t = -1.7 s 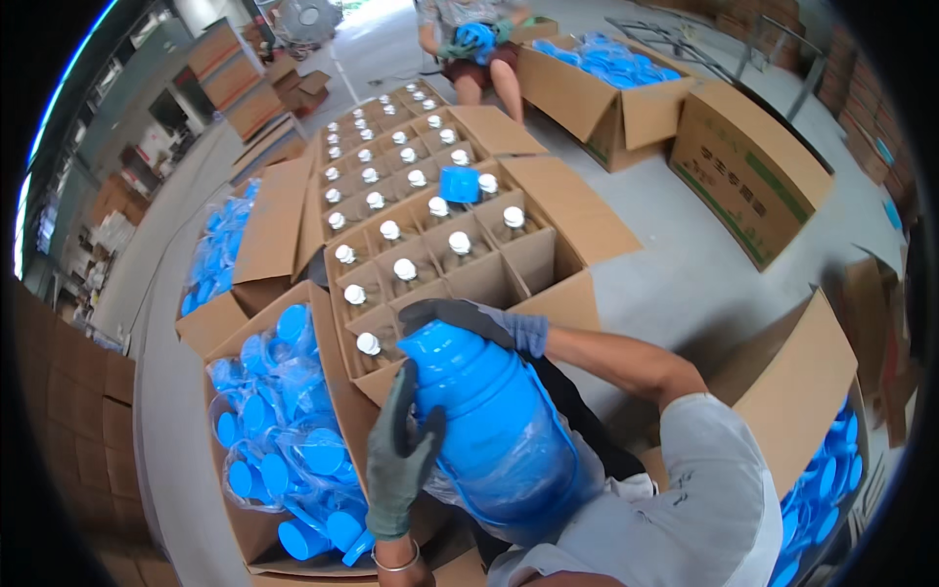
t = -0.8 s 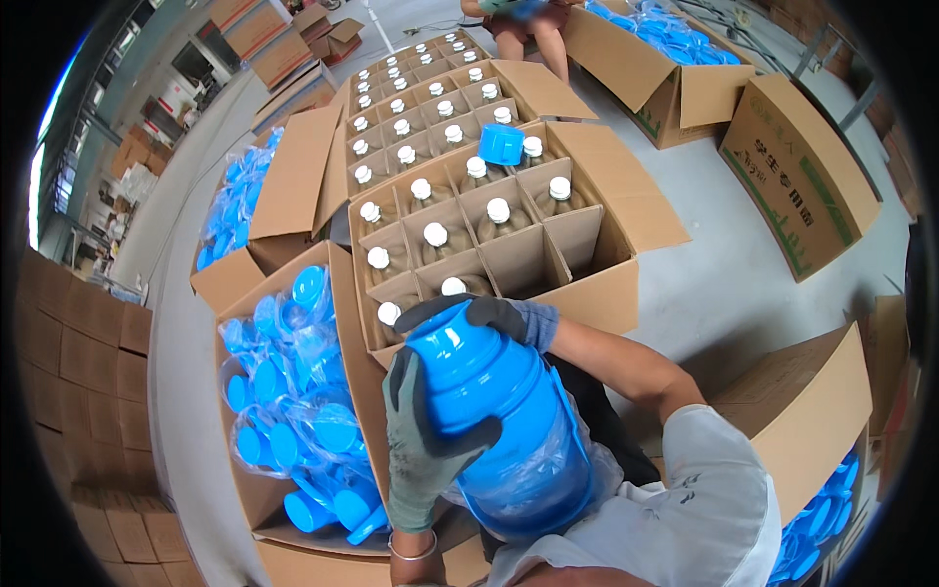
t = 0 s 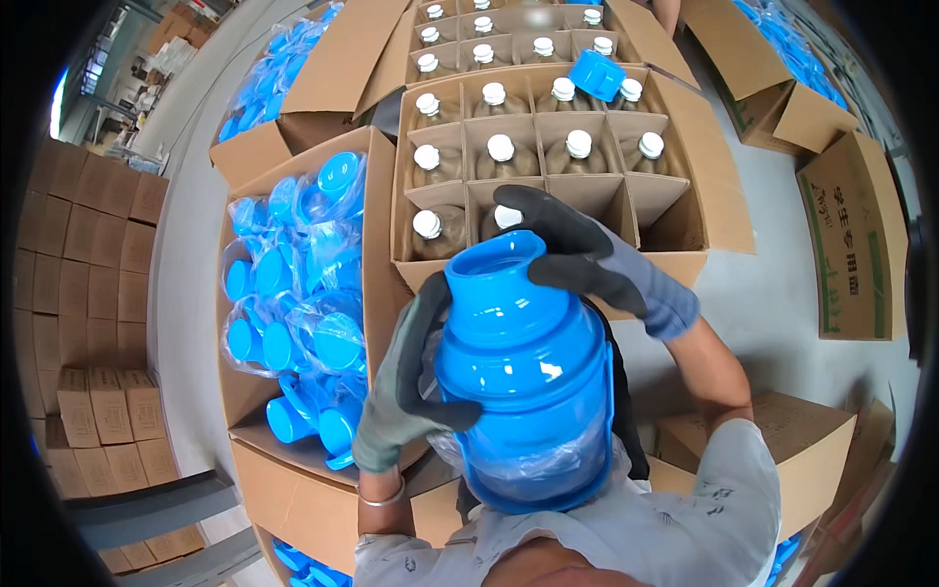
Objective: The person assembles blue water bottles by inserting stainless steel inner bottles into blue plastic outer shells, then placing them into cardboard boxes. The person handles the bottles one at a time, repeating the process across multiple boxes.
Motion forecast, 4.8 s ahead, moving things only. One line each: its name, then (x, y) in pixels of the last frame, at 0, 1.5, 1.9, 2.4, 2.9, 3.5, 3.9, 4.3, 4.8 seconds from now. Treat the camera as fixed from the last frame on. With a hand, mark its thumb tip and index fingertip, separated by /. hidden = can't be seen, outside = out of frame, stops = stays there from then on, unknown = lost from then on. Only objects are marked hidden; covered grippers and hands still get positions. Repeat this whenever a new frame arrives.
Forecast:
blue thermos shell in clear bag: (531, 426) (542, 429) (542, 429) (542, 429) (540, 442) (546, 455) (552, 484) (545, 428) (575, 432)
blue thermos shoulder piece: (509, 311) (383, 272) (373, 224) (526, 285) (521, 321) (532, 336) (549, 419) (598, 303) (609, 337)
silver inner bottle: (578, 156) (590, 105) (534, 246) (533, 356) (528, 316) (521, 264) (563, 270) (624, 237) (627, 266)
left hand: (495, 402)/(438, 282) (401, 301)/(427, 272) (375, 269)/(392, 246) (453, 306)/(461, 260) (468, 333)/(477, 292) (512, 357)/(480, 304) (481, 331)/(508, 308) (500, 388)/(507, 361) (578, 501)/(588, 450)
right hand: (520, 281)/(490, 209) outside (510, 102)/(486, 64) (544, 245)/(518, 202) (522, 300)/(511, 246) (554, 285)/(524, 248) (585, 409)/(554, 282) (605, 280)/(607, 227) (598, 303)/(600, 245)

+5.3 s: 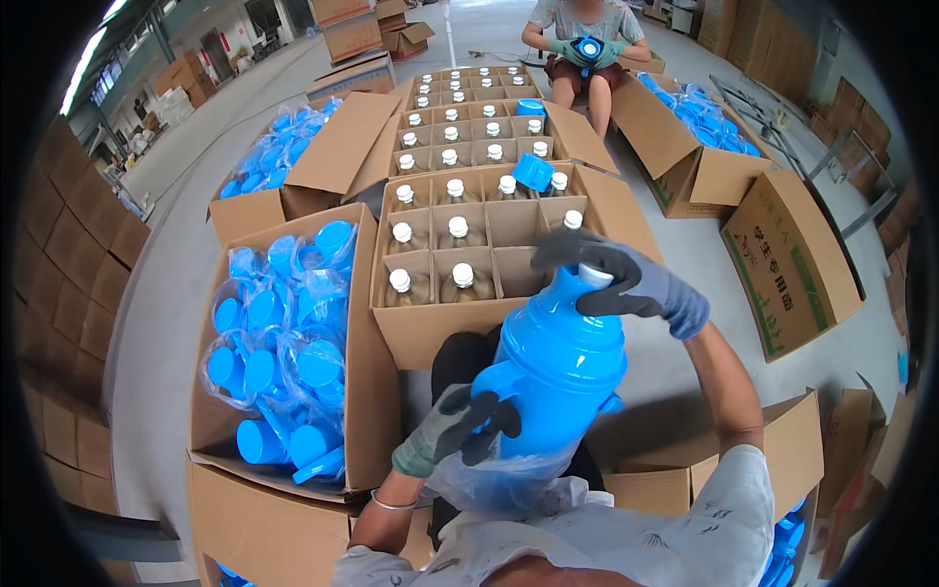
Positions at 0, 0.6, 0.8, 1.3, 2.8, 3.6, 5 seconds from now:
blue thermos shell in clear bag: (536, 418) (544, 401) (547, 413) (553, 405) (534, 422) (508, 392) (197, 428)
blue thermos shoulder piece: (572, 326) (571, 326) (574, 322) (575, 324) (528, 336) (428, 424) (203, 396)
silver inner bottle: (594, 274) (587, 268) (585, 267) hidden (527, 291) hidden (211, 378)
left hand: (504, 433)/(523, 394) (566, 447)/(561, 399) (541, 428)/(551, 407) (570, 439)/(564, 389) (528, 432)/(581, 404) (428, 367)/(431, 363) (243, 422)/(249, 388)
right hand: (569, 291)/(551, 260) (562, 285)/(557, 265) (566, 296)/(552, 277) (561, 295)/(552, 270) (496, 320)/(476, 301) (588, 378)/(565, 346) (220, 407)/(180, 365)

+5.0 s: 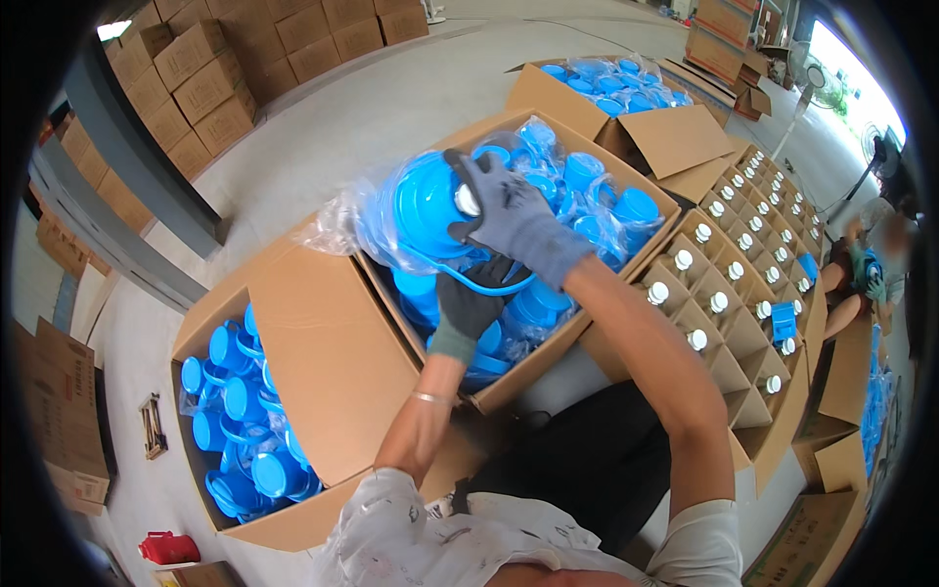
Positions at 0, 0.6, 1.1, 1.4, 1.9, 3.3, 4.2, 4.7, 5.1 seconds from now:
blue thermos shell in clear bag: (403, 220) (412, 256) (405, 259) (405, 259) (405, 259) (405, 259) hidden hidden hidden
blue thermos shoulder piece: (439, 203) (412, 232) (398, 241) (398, 241) (398, 241) (398, 241) hidden hidden hidden
silver inner bottle: (468, 200) (415, 220) (394, 232) (394, 232) (394, 232) (394, 232) hidden hidden hidden
blue thermos shell in clear bag: hidden (466, 206) (451, 212) (492, 167) (719, 351) (636, 459) (709, 453) (678, 468) (652, 473)
blue thermos shoulder piece: hidden hidden hidden (489, 110) (809, 289) (711, 385) (745, 392) (723, 398) (730, 397)
blue cup lid: (545, 179) (545, 179) (452, 188) (486, 70) (806, 187) (739, 330) (391, 230) (437, 246) (437, 246)
left hand: (443, 257)/(481, 239) (421, 224)/(433, 214) (490, 199)/(470, 175) (513, 99)/(520, 60) (763, 105)/(789, 71) (748, 339)/(732, 300) (372, 242)/(367, 221) (691, 342)/(698, 334) (721, 354)/(730, 336)
right hand: (457, 232)/(456, 159) (567, 278)/(578, 251) (557, 276)/(563, 263) (563, 272)/(570, 257) (800, 298)/(803, 248) (760, 350)/(763, 318) (846, 383)/(870, 371) (724, 378)/(755, 351) (680, 459)/(685, 433)

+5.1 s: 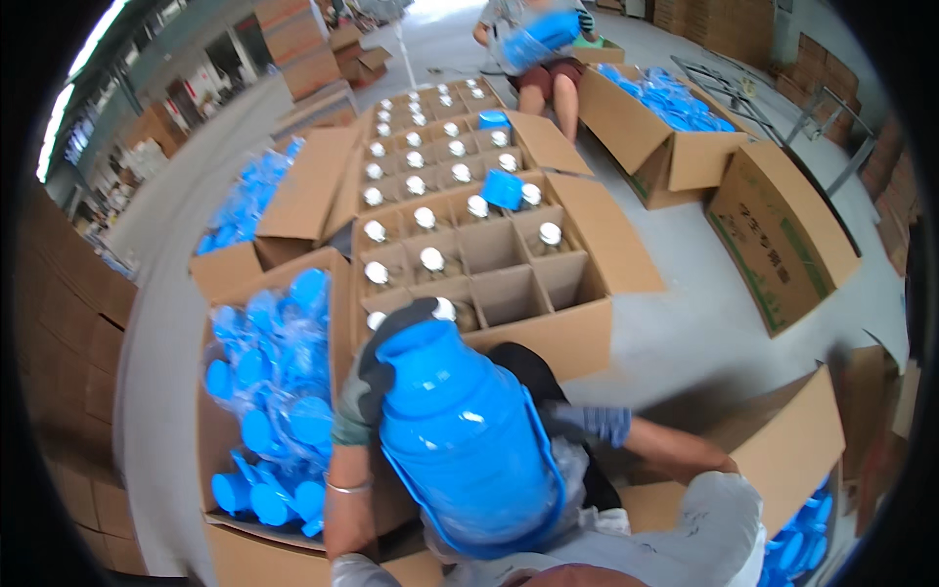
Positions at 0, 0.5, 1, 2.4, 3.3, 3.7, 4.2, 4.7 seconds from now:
blue thermos shell in clear bag: (484, 470) (502, 449) (488, 454) (490, 464) (496, 456) (493, 463) (489, 465) (496, 448)
blue thermos shoulder piece: (437, 374) (478, 355) (459, 366) (461, 372) (462, 359) (464, 367) (452, 367) (435, 348)
left hand: (391, 358)/(408, 314) (447, 364)/(446, 341) (361, 354)/(374, 330) (414, 387)/(416, 361) (438, 399)/(405, 355) (434, 406)/(409, 361) (434, 421)/(400, 353) (470, 369)/(399, 314)
right hand: (526, 402)/(506, 383) (481, 321)/(460, 304) (551, 283)/(539, 244) (464, 362)/(454, 304) (441, 334)/(435, 305) (450, 326)/(438, 306) (451, 331)/(430, 312) (425, 301)/(393, 308)

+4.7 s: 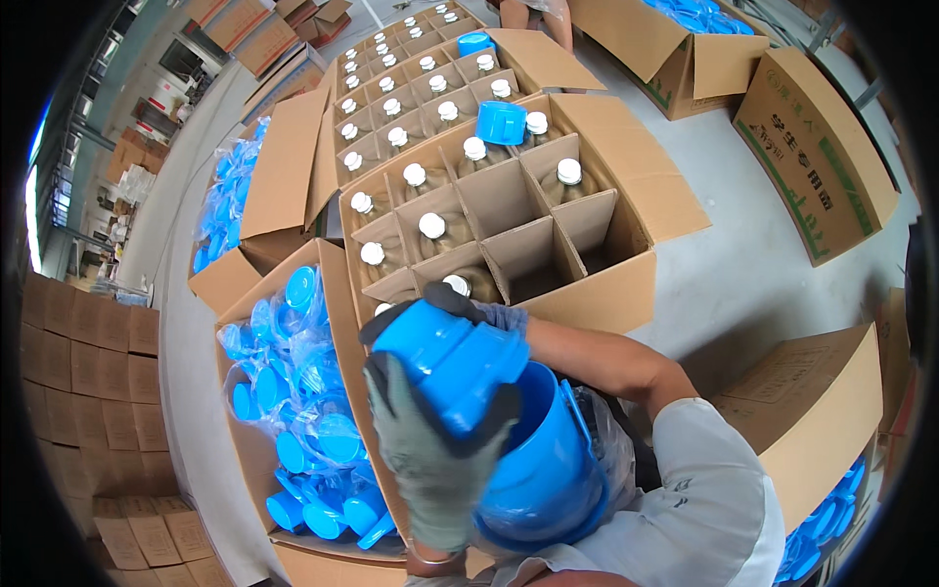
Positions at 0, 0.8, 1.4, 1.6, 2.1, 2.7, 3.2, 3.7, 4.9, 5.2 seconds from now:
blue thermos shell in clear bag: (536, 470) (536, 470) (536, 470) (536, 470) (536, 470) (516, 510) (522, 520) (537, 524) (617, 523) (629, 511)
blue thermos shoulder piece: (448, 364) (381, 333) (369, 345) (342, 372) (375, 330) (484, 378) (493, 393) (506, 399) (626, 381) (639, 383)
silver inner bottle: (569, 181) (567, 180) (546, 93) (496, 242) (462, 383) (455, 381) (449, 380) (466, 379) (625, 370) (670, 364)
left hand: (490, 402)/(389, 355) (394, 354)/(402, 334) (383, 372)/(390, 345) (359, 403)/(364, 373) (370, 367)/(380, 346) (438, 408)/(428, 363) (459, 433)/(439, 377) (446, 398)/(458, 373) (552, 507)/(572, 469) (646, 543)/(650, 482)
right hand: (426, 304)/(391, 316) (563, 192)/(564, 160) outside outside (406, 284)/(406, 263) (457, 372)/(453, 323) (487, 383)/(466, 333) (505, 430)/(475, 361) (594, 378)/(577, 316) (613, 361)/(603, 314)

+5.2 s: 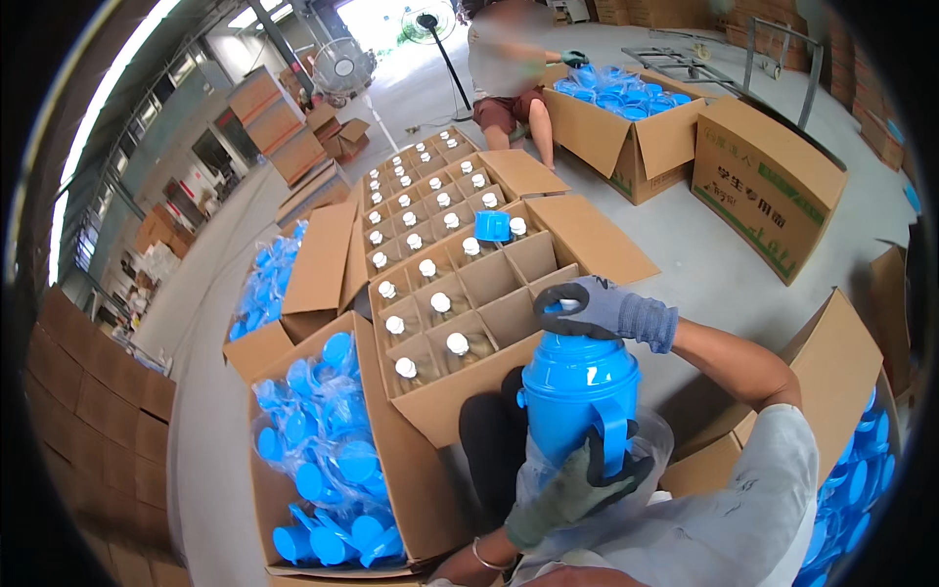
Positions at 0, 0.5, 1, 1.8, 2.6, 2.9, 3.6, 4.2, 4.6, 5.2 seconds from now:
blue thermos shell in clear bag: (580, 433) (581, 434) (572, 445) (577, 430) (526, 464) (502, 473) (500, 449) (519, 425) (357, 401) (255, 495)
blue thermos shoulder piece: (578, 357) (582, 343) (576, 354) (576, 349) (477, 387) (406, 410) hidden hidden (479, 495) (244, 477)
silver inner bottle: (566, 305) (578, 293) (580, 302) (564, 298) (455, 356) (381, 388) hidden hidden hidden (242, 470)
left hand: (616, 483)/(603, 426) (587, 474)/(574, 426) (520, 459)/(524, 429) (631, 464)/(607, 418) (532, 471)/(562, 433) (487, 448)/(490, 410) (416, 479)/(399, 462) (443, 484)/(425, 474) (414, 486)/(392, 479) (262, 519)/(263, 491)
right hand: (545, 330)/(540, 310) (565, 329)/(552, 293) (568, 343)/(542, 313) (555, 327)/(536, 308) (463, 350)/(426, 322) (630, 482)/(574, 430) (516, 309)/(504, 283) (556, 346)/(553, 331) (435, 434)/(398, 371) (254, 483)/(222, 456)

